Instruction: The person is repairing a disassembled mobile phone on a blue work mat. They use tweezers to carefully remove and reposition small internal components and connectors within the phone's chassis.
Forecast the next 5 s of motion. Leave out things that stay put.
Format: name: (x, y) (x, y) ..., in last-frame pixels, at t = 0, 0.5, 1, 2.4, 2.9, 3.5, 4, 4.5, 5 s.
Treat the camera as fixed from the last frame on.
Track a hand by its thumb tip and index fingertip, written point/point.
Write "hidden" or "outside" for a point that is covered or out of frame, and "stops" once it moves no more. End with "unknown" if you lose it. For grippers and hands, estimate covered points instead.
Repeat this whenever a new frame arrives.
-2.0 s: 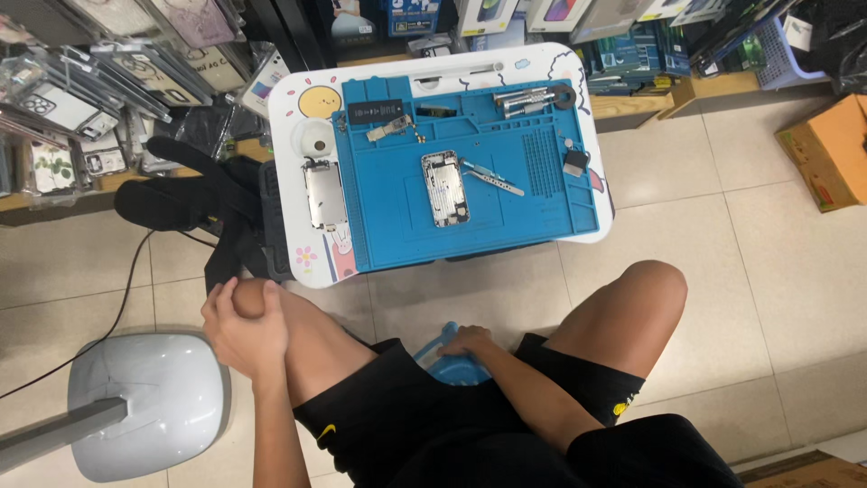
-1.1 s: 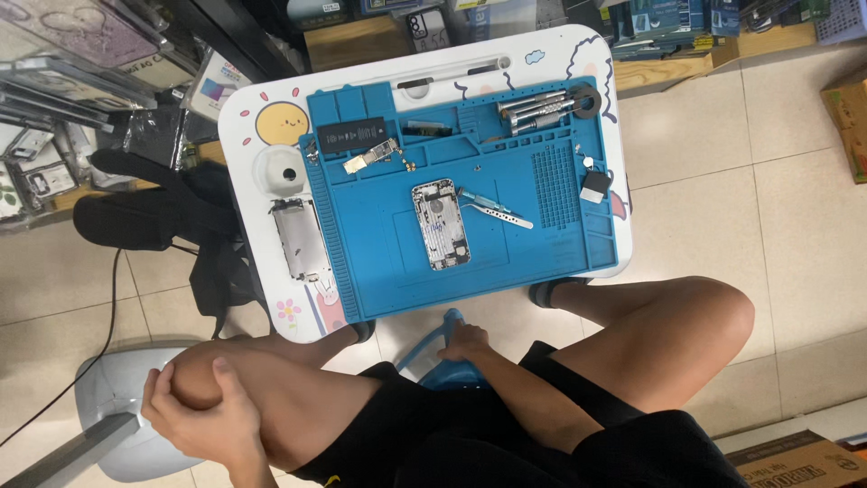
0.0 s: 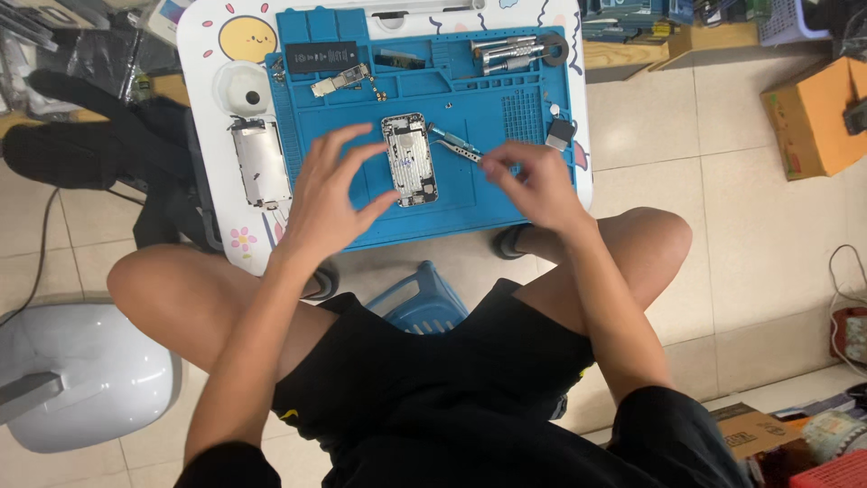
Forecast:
open silver phone chassis: (409, 160) (423, 154) (412, 165) (417, 195) (415, 195) (419, 217) (399, 227) (403, 225) (430, 220)
small blue screwdriver: (458, 141) (466, 136) (461, 134) (451, 219) stops
left hand: (392, 181)/(383, 143) (426, 213)/(434, 132) (427, 214)/(427, 178) (429, 236)/(426, 211) (428, 235)/(424, 209) (425, 238)/(418, 217) (402, 246)/(395, 229) (417, 254)/(409, 233) (439, 251)/(431, 234)
right hand: (481, 174)/(475, 180) (467, 139)/(470, 133) (462, 141)/(462, 139) (467, 190)/(469, 186) (459, 194)/(463, 194) (462, 202)/(464, 205) (435, 218)/(438, 218) (491, 197)/(490, 195) (465, 225)/(471, 220)

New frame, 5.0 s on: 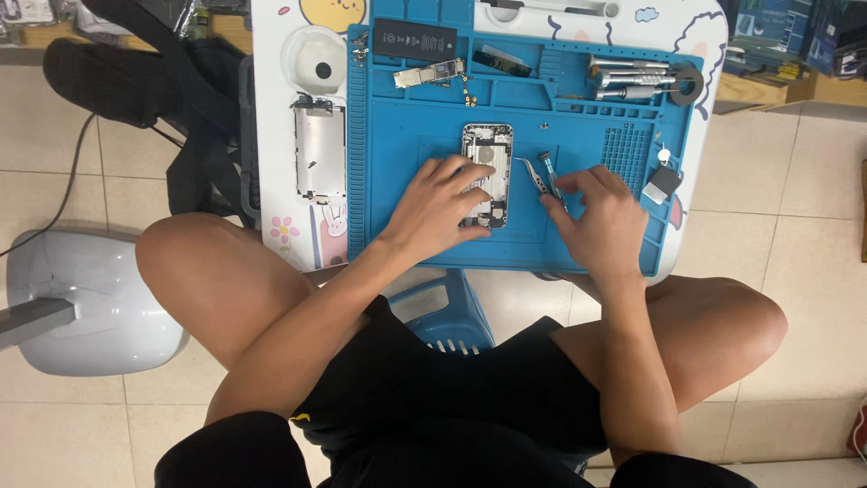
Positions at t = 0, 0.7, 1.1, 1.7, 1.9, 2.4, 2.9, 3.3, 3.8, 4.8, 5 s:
open silver phone chassis: (485, 175) (471, 187) (481, 202) stops
narrow phone logic board: (428, 73) (428, 73) (428, 73) (428, 73) (428, 73) (428, 73) (438, 112) (441, 115) (460, 113) (562, 185) (607, 180)
curved metal tweezers: (538, 182) (523, 185) (534, 199) (549, 206) stops
left hand: (487, 232)/(481, 200) (483, 236)/(472, 210) (416, 129)/(419, 124) (427, 142)/(424, 122) (434, 146)/(432, 130) (430, 141)/(428, 121) (424, 139)/(430, 125) (417, 137)/(429, 120) (443, 140)/(449, 125) (484, 251)/(485, 226) (487, 253)/(486, 232)
right hand: (547, 198)/(561, 190) (531, 200)/(540, 196) (539, 212)/(551, 206) (548, 211)/(558, 209) (552, 212)/(563, 210) (551, 211)/(563, 207) (515, 213)/(516, 213) (502, 218)/(515, 212) (516, 210)/(517, 210) (558, 189)/(550, 195) (608, 184)/(595, 183)

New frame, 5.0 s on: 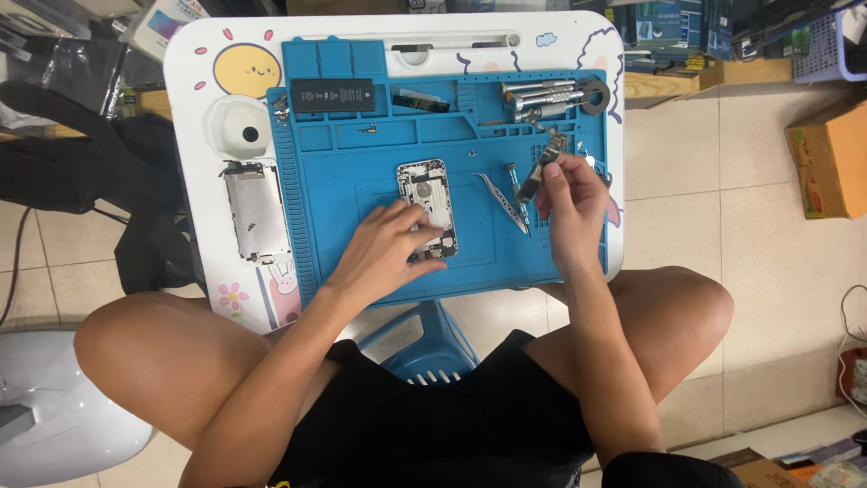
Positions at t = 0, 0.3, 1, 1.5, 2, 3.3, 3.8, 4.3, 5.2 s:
narrow phone logic board: (538, 174) (606, 163) (562, 180) (514, 189) (447, 198) (442, 199) (446, 198) (442, 199) (439, 200)
left hand: (442, 261)/(437, 239) (436, 240)/(440, 235) (434, 236)/(434, 239) (432, 233)/(427, 236) (431, 237)/(422, 239) (416, 200)/(404, 180) stops
right hand: (550, 166)/(537, 168) (617, 162)/(605, 164) (574, 175)/(562, 178) (525, 181)/(514, 184) (456, 194)/(455, 182) (451, 200)/(451, 180) (459, 189)/(459, 174) (455, 189)/(455, 174) (446, 198)/(444, 173)

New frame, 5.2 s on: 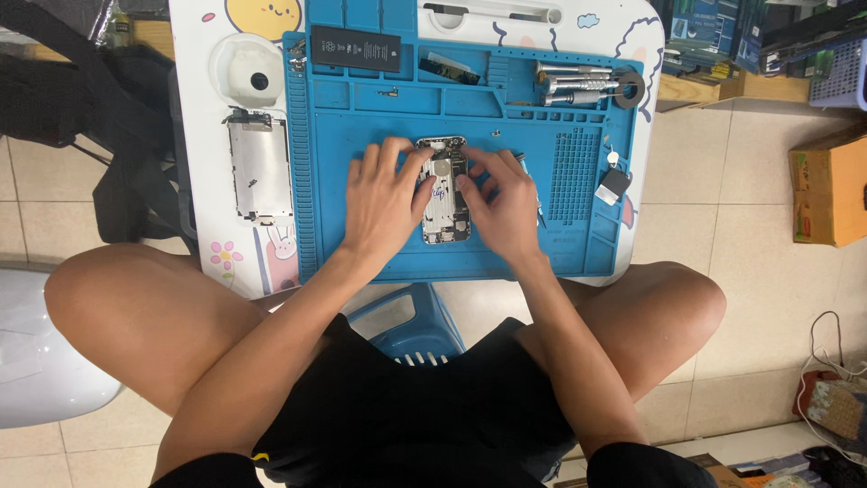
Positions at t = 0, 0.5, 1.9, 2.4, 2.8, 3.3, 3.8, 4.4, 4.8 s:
left hand: (431, 176)/(428, 157) (430, 177)/(428, 155) (429, 176)/(424, 148) (458, 199)/(427, 148) (459, 199)/(429, 146) (458, 200)/(428, 144) (460, 202)/(428, 145) (458, 201)/(444, 173) (460, 197)/(446, 182)
right hand: (466, 177)/(466, 150) (459, 181)/(458, 159) (465, 192)/(461, 165) (467, 203)/(459, 181) (476, 206)/(467, 195) (467, 214)/(466, 206) (463, 211)/(468, 210) stops

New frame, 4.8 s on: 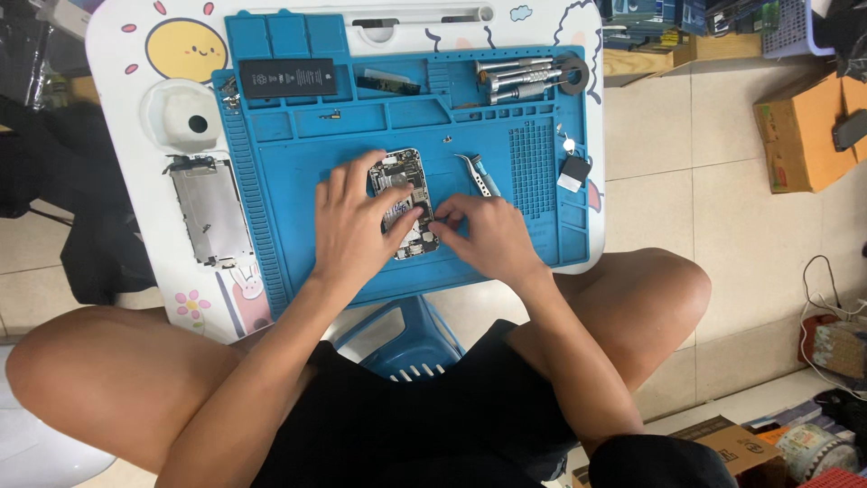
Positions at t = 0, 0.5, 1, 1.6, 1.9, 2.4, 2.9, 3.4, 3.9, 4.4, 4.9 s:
left hand: (420, 209)/(404, 197) (416, 215)/(403, 196) (417, 215)/(405, 195) (412, 214)/(402, 194) (414, 214)/(403, 194) (417, 216)/(405, 191) (414, 215)/(403, 193) (412, 216)/(402, 194) (412, 215)/(401, 195) (411, 215)/(400, 195) (427, 226)/(403, 194)

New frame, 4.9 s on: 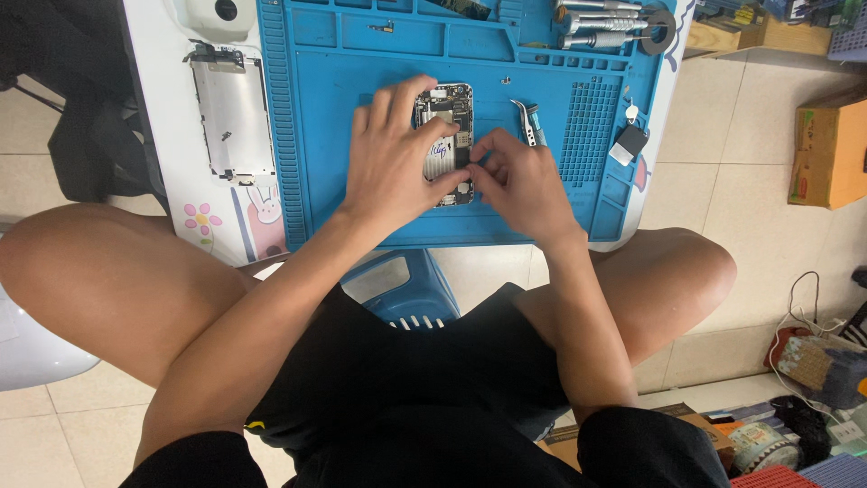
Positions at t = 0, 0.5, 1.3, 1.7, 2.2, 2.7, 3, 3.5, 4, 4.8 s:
open silver phone chassis: (443, 144) (445, 145) (444, 145) (444, 146) (444, 146) (444, 147) (444, 146) (444, 146) (444, 144) (462, 166)
narrow phone logic board: (462, 133) (464, 134) (463, 135) (462, 135) (463, 135) (462, 135) (462, 135) (462, 133) (463, 133) (473, 149)
left hand: (471, 175)/(452, 134) (460, 171)/(450, 135) (458, 165)/(451, 135) (454, 165)/(449, 133) (457, 165)/(450, 134) (457, 165)/(450, 134) (458, 166)/(449, 134) (452, 162)/(449, 135) (452, 166)/(451, 137) (447, 181)/(437, 153)
right hand: (475, 171)/(479, 167) (495, 172)/(477, 168) (469, 173)/(476, 169) (468, 171)/(474, 170) (468, 172)/(476, 172) (476, 178)/(476, 172) (480, 179)/(476, 172) (466, 177)/(472, 171) (473, 180)/(476, 175) (536, 145)/(543, 144)

